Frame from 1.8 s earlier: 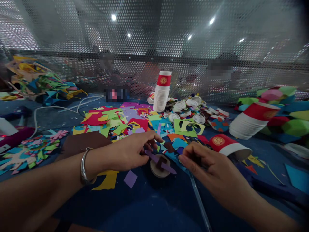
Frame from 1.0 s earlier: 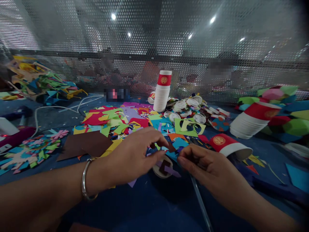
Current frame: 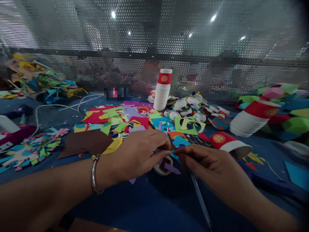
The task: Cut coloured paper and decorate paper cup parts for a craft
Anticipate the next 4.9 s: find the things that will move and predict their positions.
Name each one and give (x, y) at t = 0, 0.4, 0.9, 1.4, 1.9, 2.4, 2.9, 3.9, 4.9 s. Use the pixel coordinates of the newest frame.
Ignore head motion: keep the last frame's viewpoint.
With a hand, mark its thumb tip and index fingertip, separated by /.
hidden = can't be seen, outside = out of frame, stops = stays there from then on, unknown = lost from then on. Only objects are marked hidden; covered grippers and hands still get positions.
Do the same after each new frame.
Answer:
purple paper strip with brown buckle: (167, 166) (164, 160) (167, 158) (169, 160) (171, 161) (168, 159) (165, 160) stops
left hand: (170, 153)/(167, 152) (168, 169)/(173, 151) (167, 168)/(174, 154) (170, 158)/(170, 158) (172, 166)/(168, 158) (167, 149)/(165, 145) (161, 178)/(171, 151) (159, 169)/(169, 160) (161, 146)/(164, 142)
right hand: (180, 155)/(175, 160) (179, 169)/(177, 169) (178, 166)/(176, 166) (177, 160)/(180, 162) (176, 160)/(179, 164) (176, 163)/(177, 166) (175, 169)/(173, 171) (178, 168)/(176, 168) (189, 146)/(194, 154)

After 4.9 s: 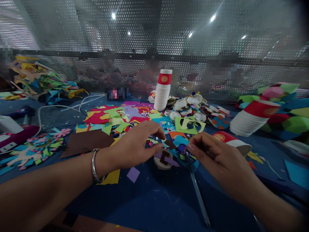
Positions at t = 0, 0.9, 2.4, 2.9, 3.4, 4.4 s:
dark blue glue gun: (267, 184) (267, 184) hidden hidden hidden (255, 155)
left hand: (162, 145)/(164, 141) (175, 155)/(170, 154) (152, 132)/(156, 128) (147, 129)/(151, 127) (148, 127)/(147, 131) (142, 136)/(148, 137)
right hand: (189, 145)/(194, 153) (181, 154)/(175, 157) unknown

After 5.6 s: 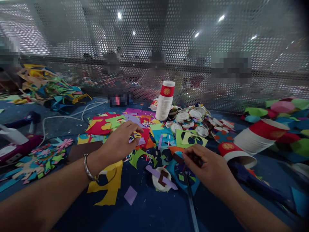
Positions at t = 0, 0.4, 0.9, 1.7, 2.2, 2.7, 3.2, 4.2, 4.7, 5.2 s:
yellow paper with round cutout: (108, 174) (108, 174) (108, 174) (108, 174) (105, 177) (114, 161) (135, 131) (154, 144) (156, 139) (157, 144)
left hand: (138, 138)/(142, 134) (136, 134)/(137, 131) (135, 134)/(138, 132) (135, 134)/(136, 133) (112, 161)/(117, 153) (113, 150)/(109, 147) (131, 131)/(130, 125) (150, 142)/(150, 140) (153, 145)/(150, 141) (156, 147)/(153, 143)
right hand: (184, 154)/(186, 160) (189, 161)/(191, 165) (193, 165)/(196, 167) (203, 153)/(203, 156) (194, 154)/(196, 157) (191, 155)/(194, 158) (189, 155)/(194, 160) (195, 159)/(198, 161) (199, 166)/(204, 170) unknown

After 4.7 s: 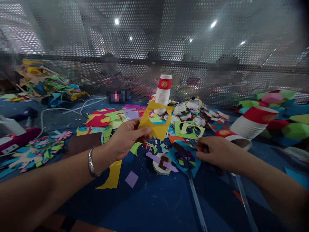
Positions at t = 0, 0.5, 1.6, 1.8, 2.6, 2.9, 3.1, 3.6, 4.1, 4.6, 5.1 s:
yellow paper with round cutout: (156, 120) (158, 124) (161, 127) (160, 126) (166, 137) (167, 135) (167, 135) (166, 135) (169, 141) (175, 151) (176, 158)
dark-handled scissors: (207, 158) hidden (183, 144) (182, 143) (181, 148) (180, 147) (180, 147) (178, 145) (175, 144) (173, 144) (173, 146)
left hand: (153, 129)/(150, 127) (156, 130)/(153, 128) (160, 134)/(158, 133) (158, 133)/(157, 130) (165, 141)/(164, 139) (165, 141)/(164, 139) (165, 141)/(165, 139) (164, 141)/(164, 140) (167, 143)/(166, 146) (173, 152)/(172, 159) (175, 155)/(171, 162)

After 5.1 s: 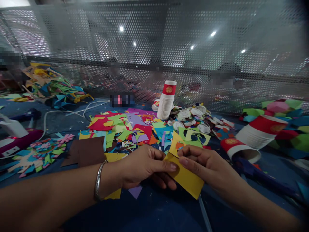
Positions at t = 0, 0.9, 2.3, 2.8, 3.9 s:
yellow paper with round cutout: (183, 169) (160, 142) (169, 153) (172, 159) (172, 167)
left hand: (184, 166)/(178, 174) (160, 137)/(158, 139) (178, 159)/(172, 153) (178, 172)/(169, 175) (174, 173)/(171, 182)
right hand: (178, 161)/(178, 162) (184, 149)/(189, 153) (184, 166)/(180, 166) (183, 163)/(181, 166) (177, 164)/(177, 167)

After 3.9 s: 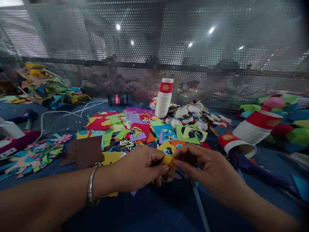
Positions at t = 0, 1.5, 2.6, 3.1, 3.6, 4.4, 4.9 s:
yellow paper with round cutout: (168, 163) (170, 159) (157, 144) (158, 146) (159, 145) (161, 151) (165, 152)
dark-handled scissors: hidden hidden (207, 155) (186, 148) (179, 151) (176, 156) (177, 154)
left hand: (170, 169)/(168, 178) (172, 161)/(160, 172) (167, 151)/(158, 149) (169, 153)/(165, 150) (168, 148)/(164, 148) (173, 156)/(171, 156) (170, 152)/(174, 157)
right hand: (173, 160)/(173, 163) (180, 162)/(184, 172) (199, 148)/(205, 154) (186, 148)/(188, 150) (179, 153)/(175, 149) (177, 160)/(171, 157) (179, 158)/(175, 156)

